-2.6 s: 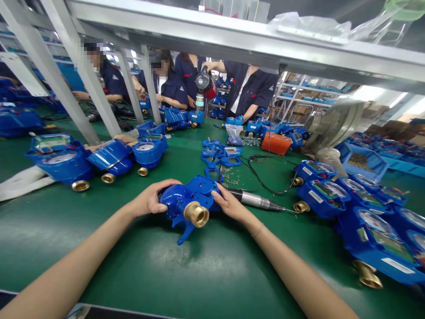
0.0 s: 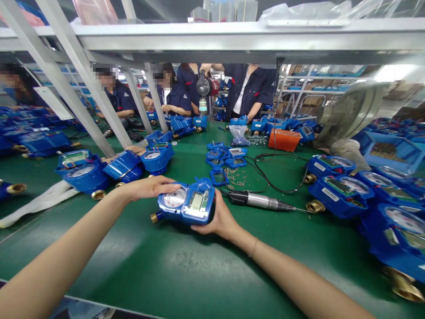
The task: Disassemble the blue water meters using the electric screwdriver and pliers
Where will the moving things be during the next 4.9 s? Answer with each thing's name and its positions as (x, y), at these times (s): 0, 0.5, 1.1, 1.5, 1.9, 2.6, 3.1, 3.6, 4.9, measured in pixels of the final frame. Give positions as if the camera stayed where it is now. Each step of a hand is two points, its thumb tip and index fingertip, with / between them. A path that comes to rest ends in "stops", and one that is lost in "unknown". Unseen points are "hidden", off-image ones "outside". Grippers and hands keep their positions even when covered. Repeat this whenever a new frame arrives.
blue water meter with brass fittings: (184, 206) (180, 204) (183, 204) (178, 204) (178, 201) (176, 200) (175, 199) (173, 198) (181, 219)
blue plastic display cover: (199, 202) (192, 192) (189, 191) (190, 195) (176, 150) (216, 153) stops
black and silver electric screwdriver: (259, 201) (259, 201) (259, 201) (259, 201) (259, 201) (259, 201) (259, 201) (259, 201) (225, 122)
left hand: (180, 188)/(184, 190) (197, 209)/(205, 165) (196, 204)/(204, 169) (192, 209)/(203, 181) (195, 171)/(205, 147) (218, 161)/(213, 150) (188, 166)/(190, 163) (169, 210)/(161, 185) (191, 234)/(161, 218)
right hand: (192, 229)/(208, 186) (189, 213)/(200, 174) (189, 212)/(200, 177) (189, 213)/(197, 179) (190, 220)/(197, 181) (189, 223)/(195, 180) (190, 220)/(196, 178) (202, 197)/(205, 178) (195, 124)/(207, 115)

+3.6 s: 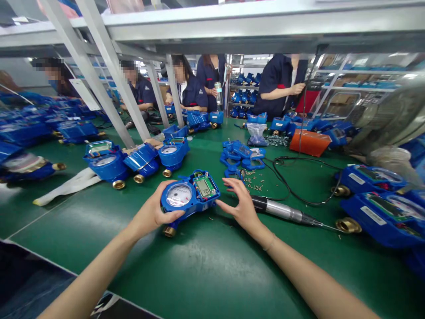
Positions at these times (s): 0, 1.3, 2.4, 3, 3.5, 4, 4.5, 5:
blue water meter with brass fittings: (188, 198) (196, 222) (195, 223) hidden hidden hidden (204, 211) (215, 211)
black and silver electric screwdriver: (279, 210) (278, 124) (217, 137) (292, 143) (289, 135) (287, 128) (263, 183) (281, 196)
left hand: (184, 210)/(177, 182) (206, 239)/(176, 217) (203, 241)/(176, 216) unknown
right hand: (218, 200)/(222, 179) (236, 125)/(255, 114) (176, 151)/(200, 151) (276, 71)/(286, 76) unknown

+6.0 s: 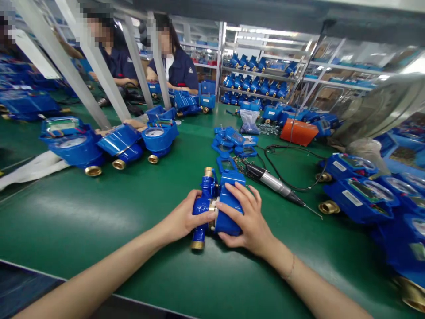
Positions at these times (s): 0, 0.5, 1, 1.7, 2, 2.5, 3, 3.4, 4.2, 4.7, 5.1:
black and silver electric screwdriver: (272, 183) (272, 183) (272, 183) (272, 183) (272, 183) (269, 180) (282, 174) (313, 160) (303, 165) (305, 171) (307, 168)
left hand: (212, 210)/(208, 195) (219, 176)/(212, 173) (204, 185)/(205, 182) (201, 190)/(197, 196) (202, 189)/(197, 196) (209, 186)/(209, 184) stops
right hand: (220, 231)/(215, 205) (234, 233)/(226, 207) (236, 226)/(224, 220) (234, 254)/(224, 233) (233, 253)/(225, 231) (264, 184)/(265, 170) unknown

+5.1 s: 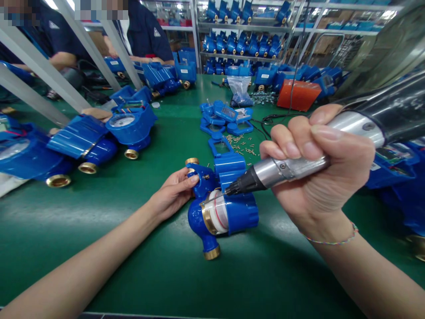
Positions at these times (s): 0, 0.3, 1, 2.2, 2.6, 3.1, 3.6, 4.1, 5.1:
blue water meter with brass fittings: (220, 201) (220, 202) (222, 202) (224, 201) (225, 205) (233, 197) (230, 219) (224, 218) (232, 200)
black and silver electric screwdriver: (345, 135) (348, 134) (388, 110) (283, 166) stops
left hand: (201, 178)/(202, 175) (202, 177)/(204, 174) (197, 176)/(191, 166) (182, 195)/(180, 192) (216, 184)/(216, 182) (245, 167)/(227, 161) (244, 182)/(222, 175) (238, 178)/(222, 173) (231, 178)/(218, 167)
right hand: (303, 129)/(334, 129) (304, 124)/(352, 114) (340, 95)/(337, 100) (250, 172)/(245, 159) (247, 183)/(238, 171) (255, 179)/(233, 180) (251, 191)/(226, 207) (248, 193)/(221, 209) (258, 188)/(240, 174)

